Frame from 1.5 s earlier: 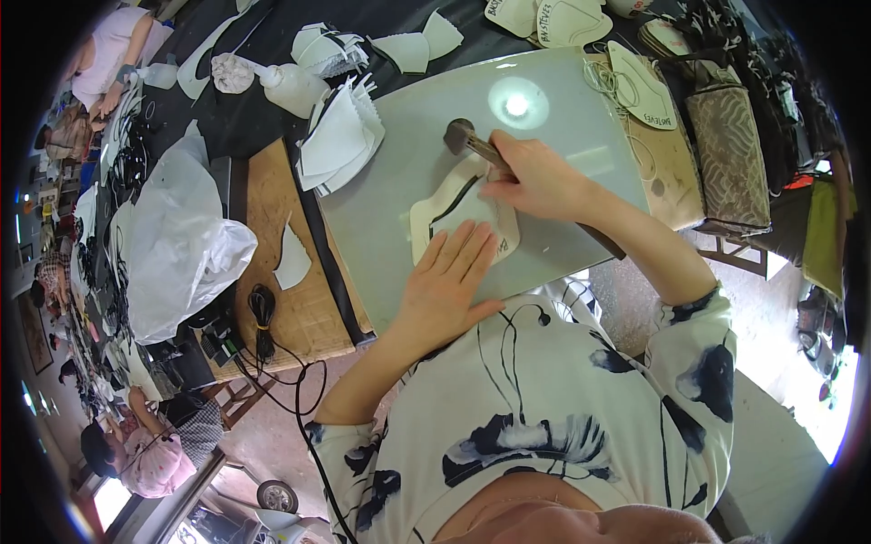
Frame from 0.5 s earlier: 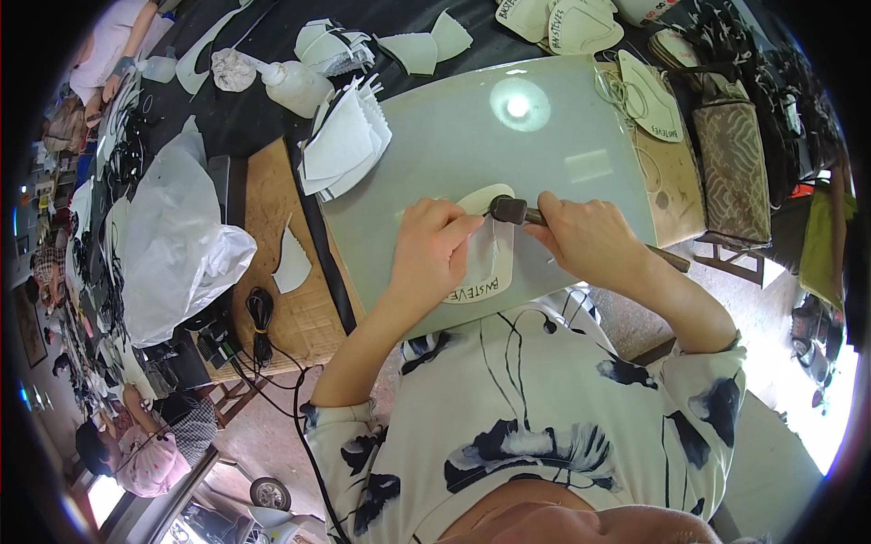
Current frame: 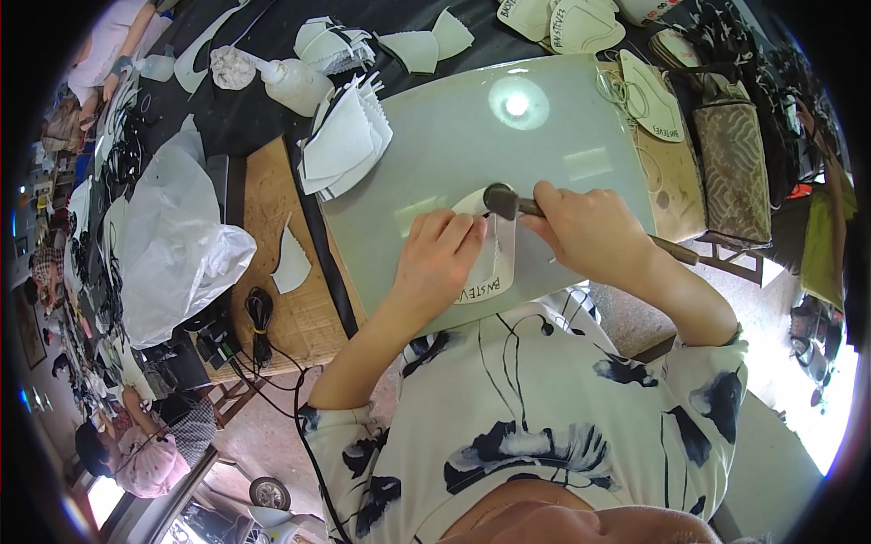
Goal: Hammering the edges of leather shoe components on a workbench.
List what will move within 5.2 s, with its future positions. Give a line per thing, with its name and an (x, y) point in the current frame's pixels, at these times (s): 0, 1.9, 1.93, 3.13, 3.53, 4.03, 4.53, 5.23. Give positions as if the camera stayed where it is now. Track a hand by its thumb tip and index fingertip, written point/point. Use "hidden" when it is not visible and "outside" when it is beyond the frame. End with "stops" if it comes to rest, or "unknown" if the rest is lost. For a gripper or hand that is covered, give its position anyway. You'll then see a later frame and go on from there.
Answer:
cobbler's hammer with wooden handle: (523, 205) (521, 232) (522, 227) (529, 223) (515, 228) (523, 222) (524, 225) (520, 233)
left hand: (472, 243)/(478, 221) (468, 260)/(471, 234) (467, 261)/(470, 234) (463, 262)/(469, 235) (469, 263)/(468, 236) (467, 262)/(470, 234) (456, 262)/(460, 241) (456, 262)/(459, 242)
right hand: (526, 224)/(557, 215) (522, 243)/(556, 234) (523, 243)/(555, 235) (531, 239)/(559, 231) (522, 240)/(548, 231) (525, 237)/(556, 228) (523, 240)/(555, 233) (516, 247)/(543, 233)

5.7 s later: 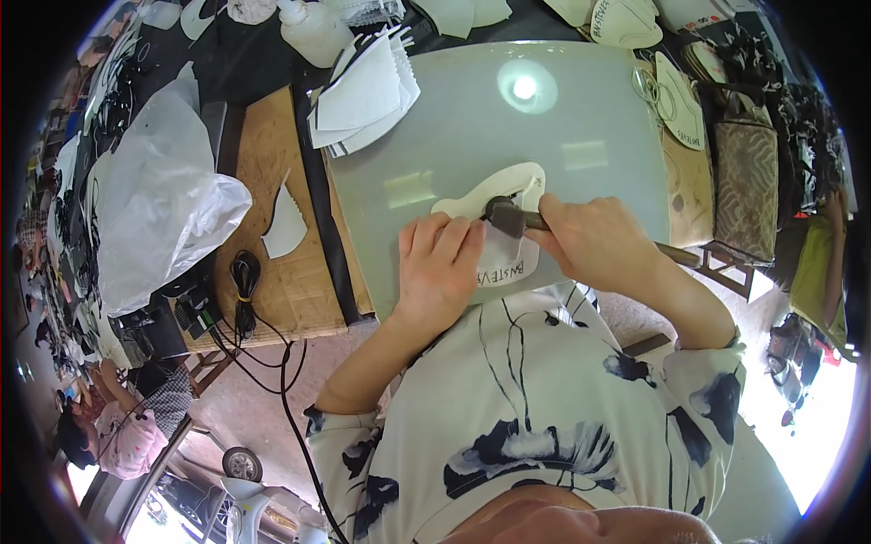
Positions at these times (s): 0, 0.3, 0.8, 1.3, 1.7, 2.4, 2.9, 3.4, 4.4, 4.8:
cobbler's hammer with wooden handle: (527, 219) (529, 223) (521, 226) (511, 231) (509, 233) (493, 234) (555, 154) (550, 218) (585, 135) (559, 136)
cream card template marked BNSTEVE3: (495, 235) (495, 235) (494, 237) (494, 237) (494, 236) (492, 236) (493, 235) (499, 237) (495, 236) (475, 198)
white leather shoe piece with black trim: (499, 245) (495, 246) (493, 250) (488, 253) (484, 256) (488, 255) (497, 237) (504, 240) (495, 239) (481, 204)
left hand: (469, 250)/(478, 226) (461, 247)/(467, 229) (462, 252)/(466, 234) (460, 259)/(457, 242) (457, 260)/(453, 238) (454, 256)/(440, 252) (476, 259)/(473, 228) (482, 251)/(486, 220) (464, 258)/(443, 203) (465, 234)/(425, 192)
right hand: (531, 235)/(559, 222) (531, 236)/(558, 224) (525, 241)/(552, 226) (515, 244)/(546, 228) (515, 246)/(542, 227) (496, 248)/(527, 235) (540, 187)/(564, 183) (546, 226)/(577, 223) (575, 149)/(573, 169) (522, 177)/(545, 168)

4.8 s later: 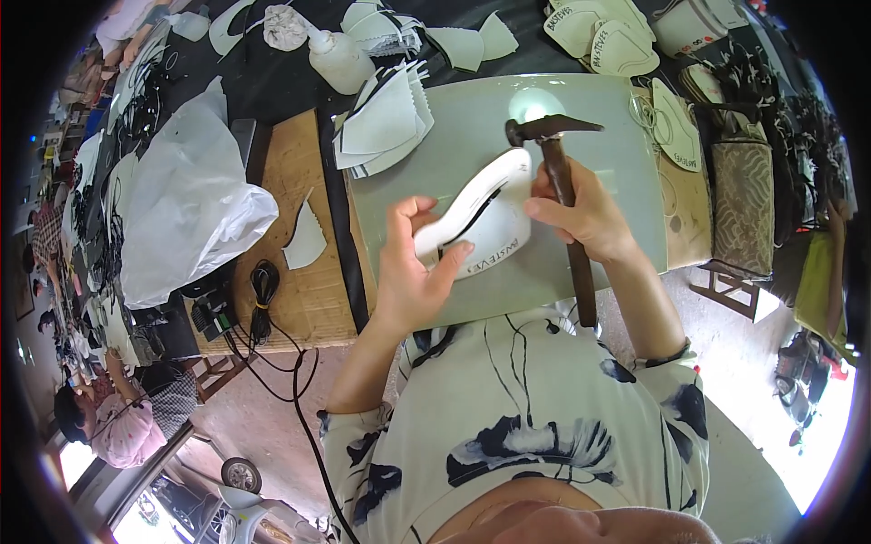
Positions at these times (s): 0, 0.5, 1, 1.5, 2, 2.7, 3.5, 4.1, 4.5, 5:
cobbler's hammer with wooden handle: (557, 163) (565, 137) (558, 149) (553, 152) (543, 149) (504, 181) (529, 154) (542, 159) (535, 158) (532, 156)
cream card template marked BNSTEVE3: (482, 220) (479, 178) (476, 192) (476, 198) (472, 212) (481, 214) (480, 238) (478, 219) stops
white leather shoe piece with black trim: (487, 226) (482, 192) (477, 206) (478, 209) (476, 220) (484, 220) (477, 215) (332, 262) (303, 239) (303, 239)
white leather shoe piece with black trim: (377, 120) (377, 120) (377, 120) (377, 120) (377, 120) (377, 120) (377, 120) (377, 120) (377, 120) (414, 127)
left hand: (472, 253)/(437, 214) (416, 200)/(434, 175) (394, 191)/(421, 192) (424, 211)/(433, 199) (443, 208)/(436, 201) (460, 246)/(455, 221) (488, 214)/(503, 196) (326, 253)/(334, 247) (367, 145)/(350, 127) (416, 145)/(404, 144)
right hand: (523, 201)/(545, 192) (519, 164)/(543, 153) (516, 182)/(524, 166) (513, 188)/(527, 169) (512, 171)/(525, 170) (511, 184)/(538, 182) (516, 201)/(536, 162) (530, 202)/(550, 168) (524, 202)/(547, 170) (522, 199)/(543, 167)

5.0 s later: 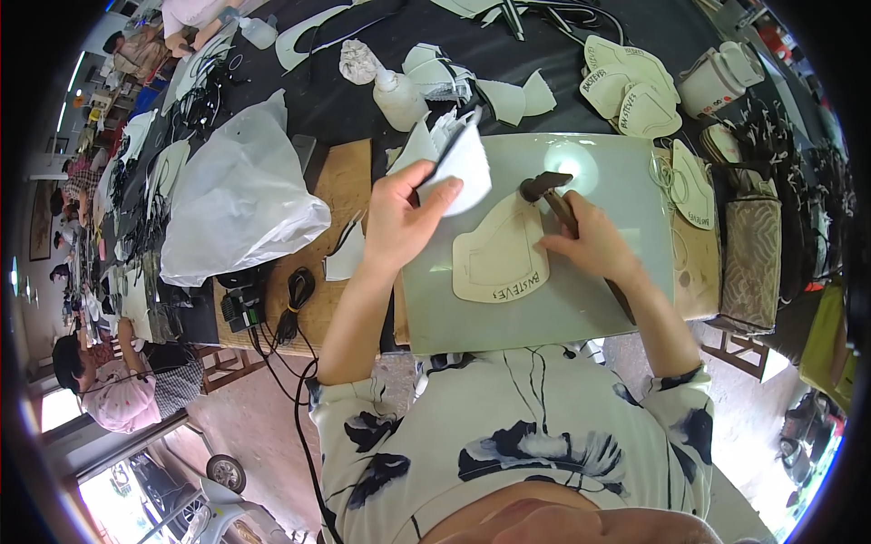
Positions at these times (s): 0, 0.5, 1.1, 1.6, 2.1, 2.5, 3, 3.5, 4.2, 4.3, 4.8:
cobbler's hammer with wooden handle: (558, 207) (590, 163) (562, 205) (561, 209) (560, 209) (538, 215) (537, 216) (552, 220) stops
white leather shoe piece with black trim: (460, 170) (525, 230) (505, 254) (511, 254) (513, 255) (509, 258) (500, 260) (515, 256) stops
left hand: (459, 186)/(449, 184) (503, 229)/(507, 217) (489, 247)/(486, 243) (492, 250)/(485, 238) (494, 247)/(486, 235) (488, 250)/(479, 232) (477, 263)/(466, 240) (499, 260)/(483, 232) (497, 260)/(482, 228) stops
right hand: (545, 245)/(567, 218) (541, 205)/(570, 176) (540, 230)/(558, 223) (539, 231)/(558, 229) (540, 229)/(557, 227) (524, 241)/(536, 241) (526, 238)/(536, 239) (540, 245)/(550, 242) (540, 243)/(552, 241) unknown

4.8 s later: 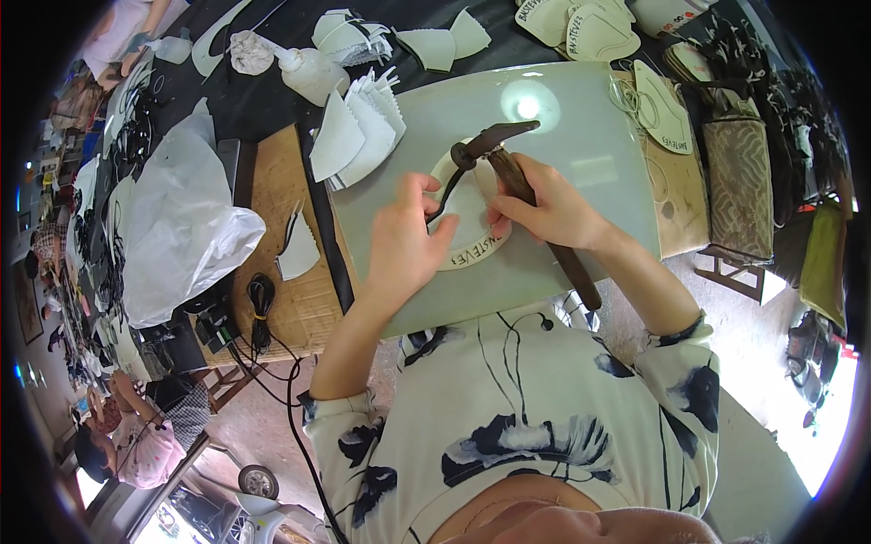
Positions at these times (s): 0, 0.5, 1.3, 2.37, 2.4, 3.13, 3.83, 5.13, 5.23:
cobbler's hammer with wooden handle: (506, 169) (488, 177) (491, 163) (513, 187) (515, 185) (514, 190) (515, 186) (514, 186) (510, 195)
cream card template marked BNSTEVE3: (467, 220) (453, 226) (461, 225) (475, 231) (476, 229) (483, 231) stops
white leather shoe piece with black trim: (468, 214) (452, 222) (467, 215) (479, 229) (480, 227) (485, 231) stops
left hand: (452, 220)/(431, 187) (429, 225)/(403, 197) (477, 279)/(458, 222) (456, 205)/(452, 200) (458, 205)/(455, 199) (464, 220)/(472, 201) (463, 231)/(468, 209) (462, 241)/(464, 215) (462, 240)/(468, 216)
right hand: (495, 200)/(507, 196) (483, 205)/(485, 197) (494, 186)/(497, 191) (518, 198)/(542, 188) (519, 199)/(543, 189) (519, 199)/(543, 188) (518, 200)/(543, 187) (512, 208)/(537, 196) (511, 208)/(539, 197)

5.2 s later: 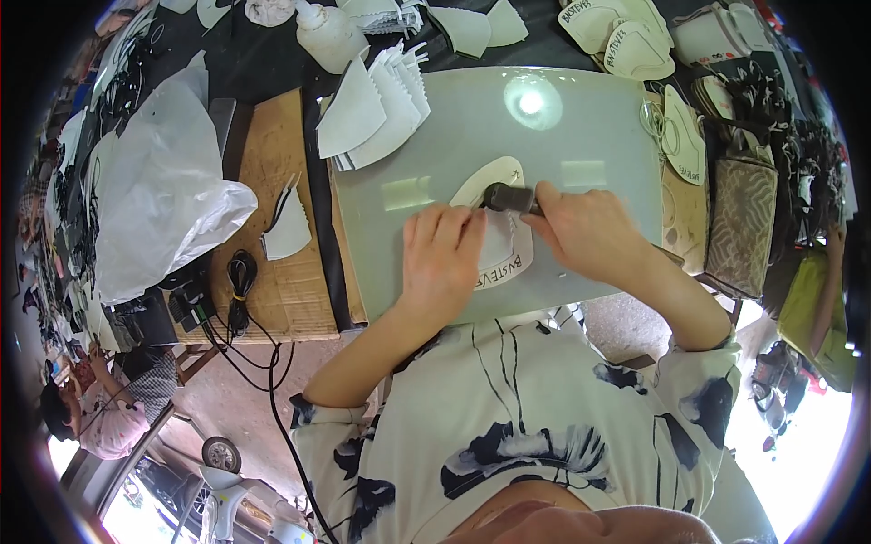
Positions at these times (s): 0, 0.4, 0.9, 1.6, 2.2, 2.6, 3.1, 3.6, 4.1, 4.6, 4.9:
cobbler's hammer with wooden handle: (528, 201) (534, 194) (523, 208) (517, 220) (513, 227) (509, 231) (509, 239) (509, 246) (496, 251) (478, 244) (478, 250)
cream card template marked BNSTEVE3: (493, 233) (492, 233) (487, 233) (486, 236) (485, 234) (485, 236) (487, 246) (487, 246) (484, 243) (474, 238) (474, 235)
white leather shoe piece with black trim: (497, 234) (496, 233) (488, 240) (491, 245) (489, 248) (483, 255) (482, 262) (480, 265) (472, 270) stops
left hand: (469, 239)/(480, 216) (467, 245)/(475, 223) (456, 238)/(460, 227) (459, 248)/(463, 229) (455, 254)/(464, 233) (450, 256)/(456, 241) (444, 271)/(451, 256) (449, 273)/(453, 254) (446, 268)/(439, 246) (442, 270)/(412, 230) (444, 266)/(413, 229)
right hand: (528, 215)/(556, 208) (531, 210)/(563, 207) (521, 224)/(550, 215) (519, 236)/(543, 221) (513, 240)/(543, 228) (507, 240)/(539, 227) (511, 252)/(538, 238) (512, 255)/(539, 240) (502, 260)/(529, 244) (484, 258)/(507, 238) (479, 261)/(503, 242)

